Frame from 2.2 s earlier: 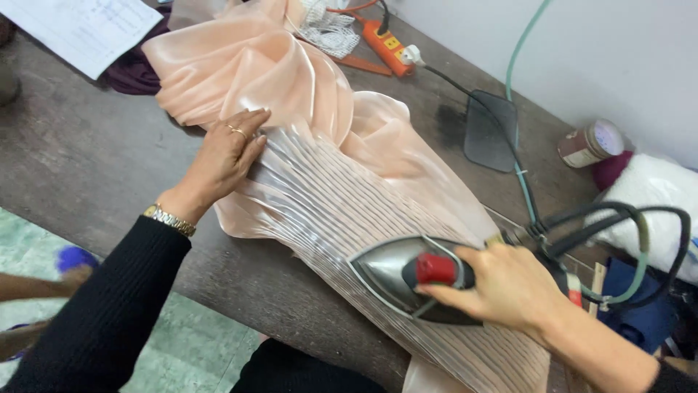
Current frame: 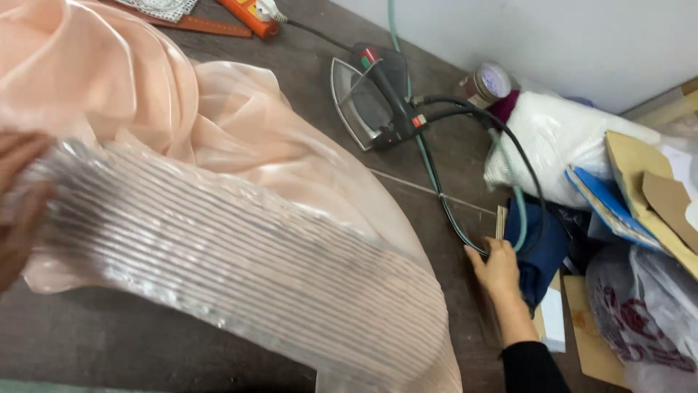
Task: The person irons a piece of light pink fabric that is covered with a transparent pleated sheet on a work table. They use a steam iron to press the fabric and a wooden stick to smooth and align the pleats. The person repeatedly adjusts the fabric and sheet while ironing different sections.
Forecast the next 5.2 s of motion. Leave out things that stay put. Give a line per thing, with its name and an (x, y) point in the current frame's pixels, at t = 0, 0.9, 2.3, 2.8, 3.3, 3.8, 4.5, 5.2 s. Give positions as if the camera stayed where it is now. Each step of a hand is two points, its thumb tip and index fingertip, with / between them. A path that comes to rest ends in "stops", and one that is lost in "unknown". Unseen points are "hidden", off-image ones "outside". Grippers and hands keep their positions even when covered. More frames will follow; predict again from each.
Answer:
dark wooden pressing stick: (487, 300) (501, 302) (145, 243) (308, 195) (482, 329) (465, 308) (477, 341) (477, 341)
left hand: (49, 183)/(46, 143) outside unknown
right hand: (468, 248)/(486, 238) (510, 343)/(523, 313) (196, 234)/(133, 199) (334, 211)/(328, 157) (478, 347)/(491, 316) (469, 302)/(457, 286) (370, 387)/(383, 314) (413, 331)/(428, 288)

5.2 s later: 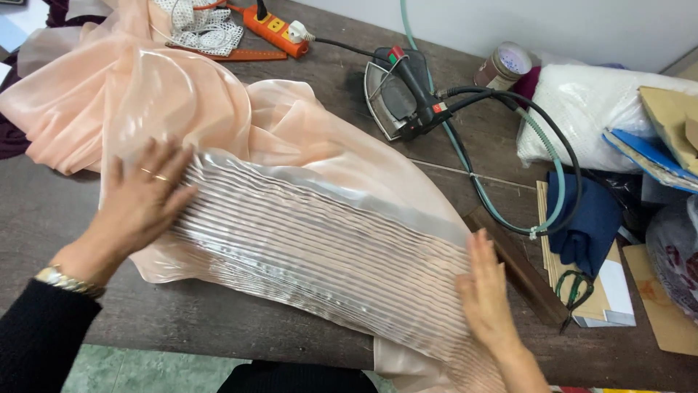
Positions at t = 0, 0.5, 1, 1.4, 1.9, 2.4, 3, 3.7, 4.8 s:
steam iron: (404, 94) (404, 94) (404, 94) (404, 94) (404, 94) (404, 94) (395, 96) (476, 271) (328, 225)
left hand: (196, 194)/(190, 149) (153, 156)/(152, 143) (154, 144)/(135, 154) (189, 148)/(172, 146) (217, 182)/(220, 149) (171, 188)/(152, 149) (101, 303)/(92, 283) (207, 226)/(205, 202) (159, 203)/(168, 169)
right hand: (457, 276)/(467, 238) (483, 251)/(482, 226) (445, 242)/(446, 215) (443, 240)/(444, 214) (460, 238)/(463, 206) (488, 188)/(486, 168) (384, 67)/(396, 82) (502, 286)/(514, 274) (322, 232)/(348, 202)

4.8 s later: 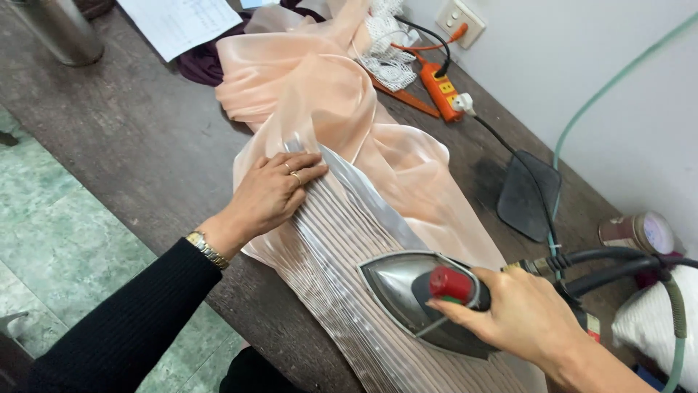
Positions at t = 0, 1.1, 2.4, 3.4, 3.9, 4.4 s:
steam iron: (436, 300) (506, 282) (387, 244) (561, 258) (531, 211) (537, 202)
light pink pleated fabric: (349, 207) (349, 207) (345, 192) (345, 211) stops
left hand: (303, 191)/(327, 168) (295, 165)/(308, 146) (270, 138)/(275, 121) unknown
right hand: (434, 307)/(465, 290) (526, 271)/(543, 285) (378, 233)/(414, 231) (553, 215)/(571, 246) (531, 183)/(540, 211) (536, 240)/(575, 208)

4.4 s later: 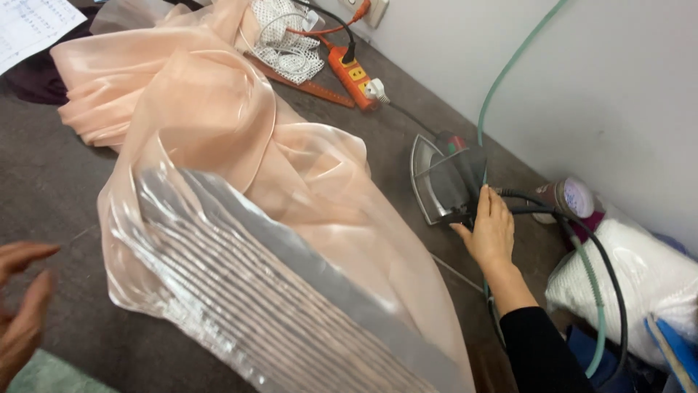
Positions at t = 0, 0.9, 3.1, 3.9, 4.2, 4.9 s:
dark wooden pressing stick: hidden outside (246, 189) outside outside (371, 367)
left hand: (48, 273)/(56, 248) (154, 231)/(162, 208) outside (201, 237)/(213, 194) (194, 226)/(208, 183) (199, 220)/(191, 172)
right hand: (454, 224)/(486, 187) (491, 386)/(515, 370) (261, 212)/(256, 155) outside/(330, 339) outside/(343, 350) (340, 362)/(370, 314)

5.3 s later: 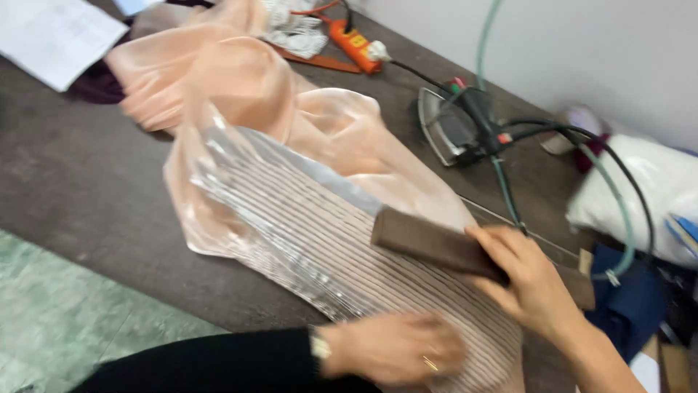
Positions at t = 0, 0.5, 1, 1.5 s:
dark wooden pressing stick: (480, 258) (367, 229) (266, 151) (467, 191)
right hand: (465, 281)/(468, 230) (354, 252)/(348, 210) (260, 171)/(253, 128) (453, 207)/(468, 173)

